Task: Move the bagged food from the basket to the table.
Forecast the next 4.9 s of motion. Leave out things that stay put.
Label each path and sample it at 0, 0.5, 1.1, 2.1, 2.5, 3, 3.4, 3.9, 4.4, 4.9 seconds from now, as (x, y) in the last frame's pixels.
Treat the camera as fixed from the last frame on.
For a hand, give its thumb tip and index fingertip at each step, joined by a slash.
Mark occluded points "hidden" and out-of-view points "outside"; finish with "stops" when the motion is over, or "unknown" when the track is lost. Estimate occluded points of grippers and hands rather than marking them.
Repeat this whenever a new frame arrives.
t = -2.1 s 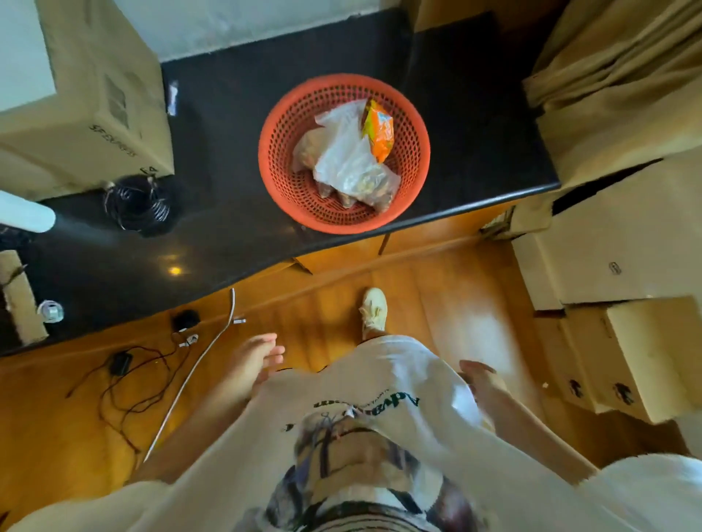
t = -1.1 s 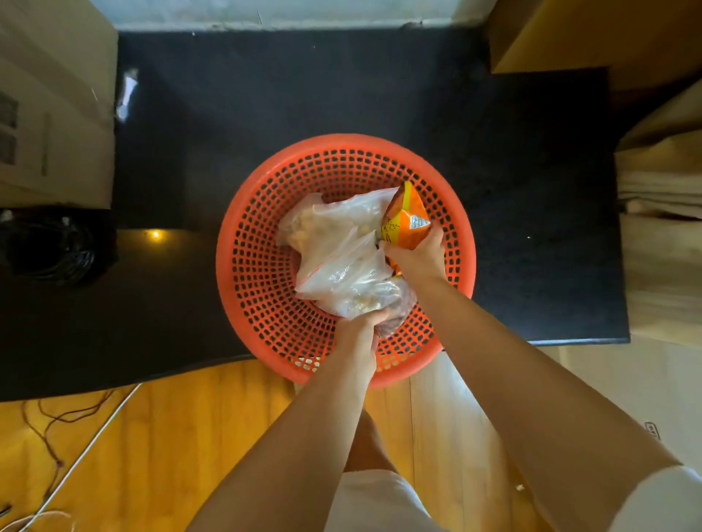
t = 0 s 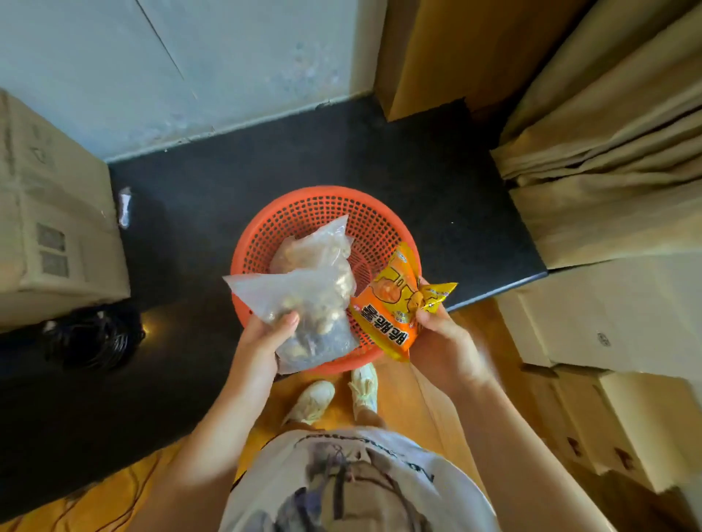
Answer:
orange snack packet: (395, 303) (467, 518) outside outside hidden hidden hidden hidden hidden outside
clear zip bag of nuts: (302, 316) (363, 400) outside hidden hidden hidden hidden hidden hidden outside
left hand: (297, 316)/(302, 290) (364, 405)/(377, 396) outside unknown
right hand: (402, 314)/(387, 276) (467, 514)/(463, 480) outside outside unknown

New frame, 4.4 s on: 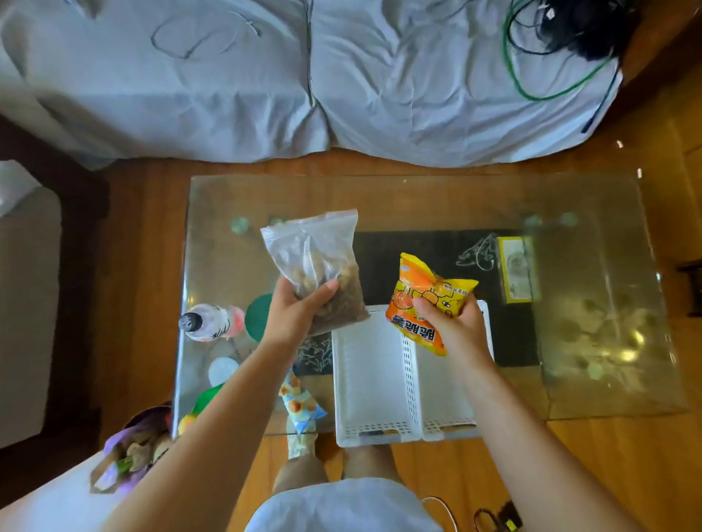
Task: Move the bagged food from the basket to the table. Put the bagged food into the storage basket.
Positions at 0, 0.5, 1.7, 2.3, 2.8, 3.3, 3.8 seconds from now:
orange snack packet: (427, 302) (389, 273) (389, 277) (389, 277) (389, 277) hidden hidden
clear zip bag of nuts: (318, 271) (331, 261) (334, 266) (334, 266) (334, 266) hidden hidden
left hand: (337, 285)/(321, 272) (345, 263)/(326, 260) (333, 320)/(330, 310) outside outside outside outside
right hand: (413, 295)/(430, 288) (379, 266)/(390, 262) (383, 308)/(380, 301) outside outside outside outside

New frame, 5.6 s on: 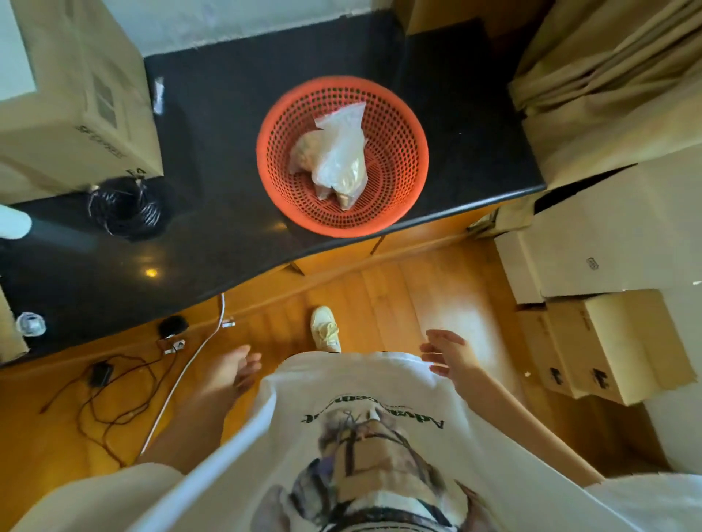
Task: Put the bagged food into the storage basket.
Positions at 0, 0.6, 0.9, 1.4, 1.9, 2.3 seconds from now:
clear zip bag of nuts: (341, 162) (341, 162) (341, 162) (338, 163) (336, 153) (345, 144)
clear zip bag of nuts: (346, 118) (346, 118) (346, 118) (349, 122) (399, 86) (443, 161)
left hand: (251, 344)/(259, 341) (334, 190)/(332, 191) (361, 193)/(348, 182) (363, 178)/(335, 171) (353, 171)/(344, 170) (344, 180)/(351, 150)
right hand: (429, 339)/(425, 334) (396, 177)/(390, 170) (366, 156)/(365, 131) (357, 151)/(353, 137) (389, 128)/(393, 115) (433, 203)/(436, 185)

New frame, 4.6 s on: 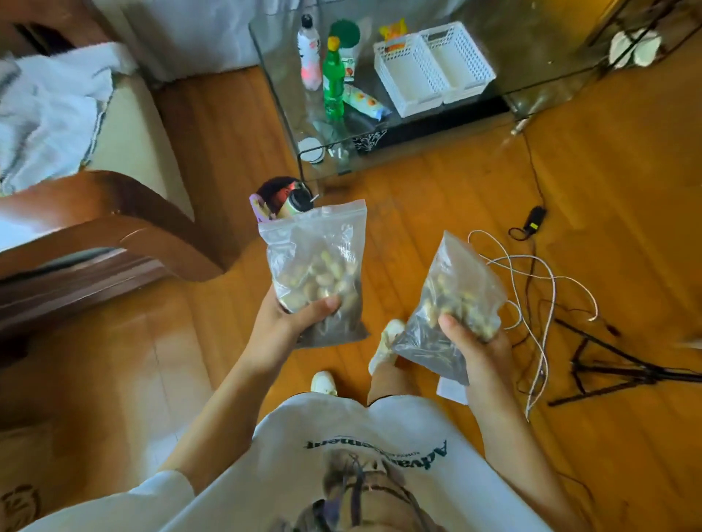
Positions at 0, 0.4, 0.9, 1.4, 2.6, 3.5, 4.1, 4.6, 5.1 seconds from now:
clear zip bag of nuts: (318, 274) (428, 151) (495, 55) outside outside (430, 28) (430, 20) stops
clear zip bag of nuts: (452, 307) (549, 188) (602, 86) outside outside (459, 19) stops
left hand: (336, 305)/(326, 271) (443, 177)/(435, 155) (518, 70)/(495, 67) outside outside (441, 24)/(420, 35) (446, 17)/(434, 25) (456, 98)/(453, 97) (479, 192)/(474, 193)
right hand: (439, 323)/(447, 301) (528, 200)/(538, 189) (575, 104)/(589, 91) outside outside (456, 20)/(462, 24) outside/(469, 9) (467, 43)/(466, 45) (452, 89)/(449, 96)

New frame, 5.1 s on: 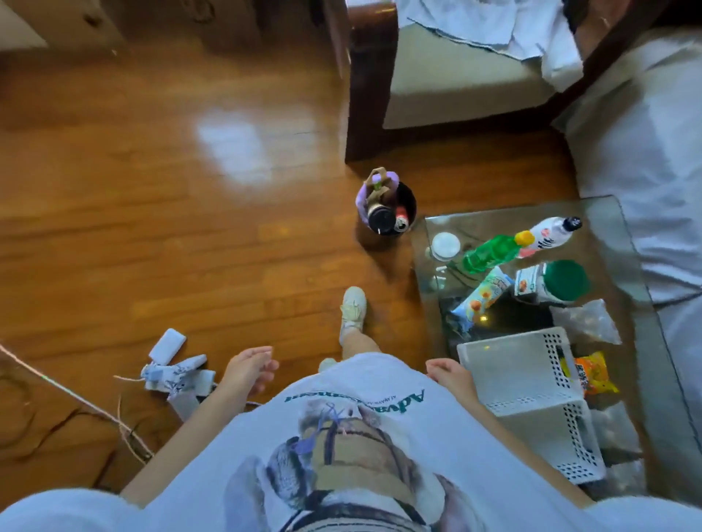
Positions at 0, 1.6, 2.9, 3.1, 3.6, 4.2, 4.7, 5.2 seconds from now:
left hand: (267, 353)/(272, 350) outside outside outside outside outside outside outside
right hand: (428, 368)/(424, 367) (63, 58)/(58, 59) outside outside outside outside outside outside

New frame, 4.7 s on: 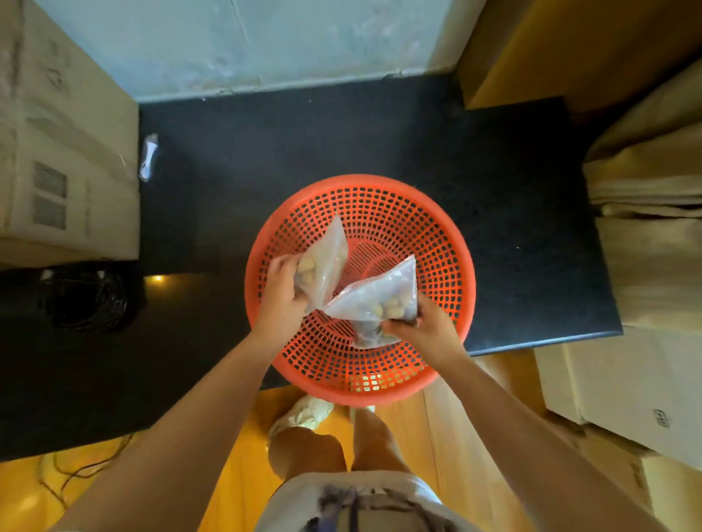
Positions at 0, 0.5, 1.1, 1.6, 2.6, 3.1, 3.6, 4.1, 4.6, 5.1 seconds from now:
clear zip bag of nuts: (321, 264) (314, 366) outside outside hidden hidden hidden hidden outside outside
clear zip bag of nuts with red seal: (376, 304) outside outside hidden hidden hidden hidden hidden outside outside
left hand: (305, 294)/(306, 263) (286, 404)/(318, 371) outside unknown
right hand: (383, 326)/(390, 307) outside/(461, 517) outside unknown

